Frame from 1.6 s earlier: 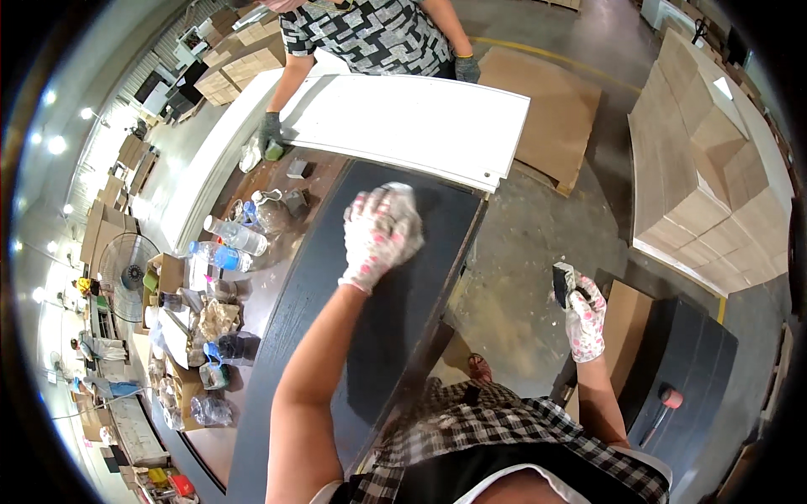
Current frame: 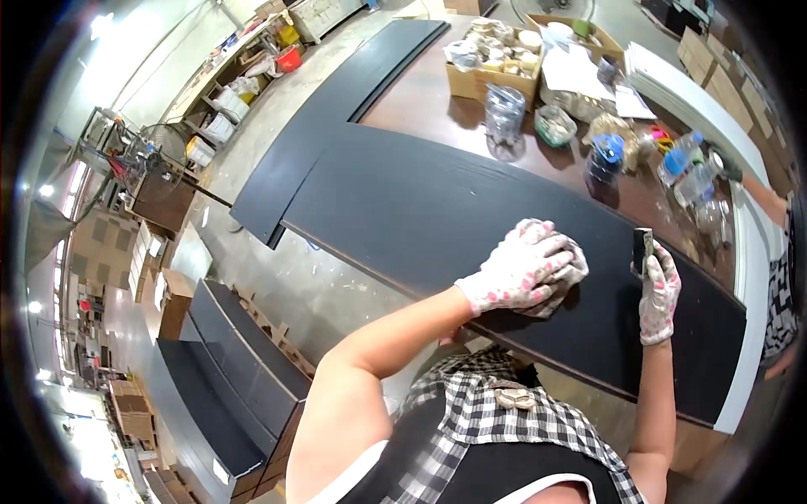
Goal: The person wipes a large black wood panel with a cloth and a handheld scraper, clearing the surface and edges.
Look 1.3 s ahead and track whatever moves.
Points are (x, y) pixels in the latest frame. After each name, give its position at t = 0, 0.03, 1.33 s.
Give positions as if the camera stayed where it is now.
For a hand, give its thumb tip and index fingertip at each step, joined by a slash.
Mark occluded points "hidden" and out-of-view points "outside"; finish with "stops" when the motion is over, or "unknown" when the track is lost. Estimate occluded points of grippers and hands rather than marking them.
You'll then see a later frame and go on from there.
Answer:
white wiping cloth: (564, 275) (559, 268) (386, 229)
small black handheld scraper: (642, 251) (637, 243) (630, 230)
left hand: (541, 268)/(550, 253) (550, 268)/(561, 252) (400, 250)/(395, 239)
right hand: (652, 264)/(652, 246) (646, 250)/(645, 234) (638, 236)/(636, 220)

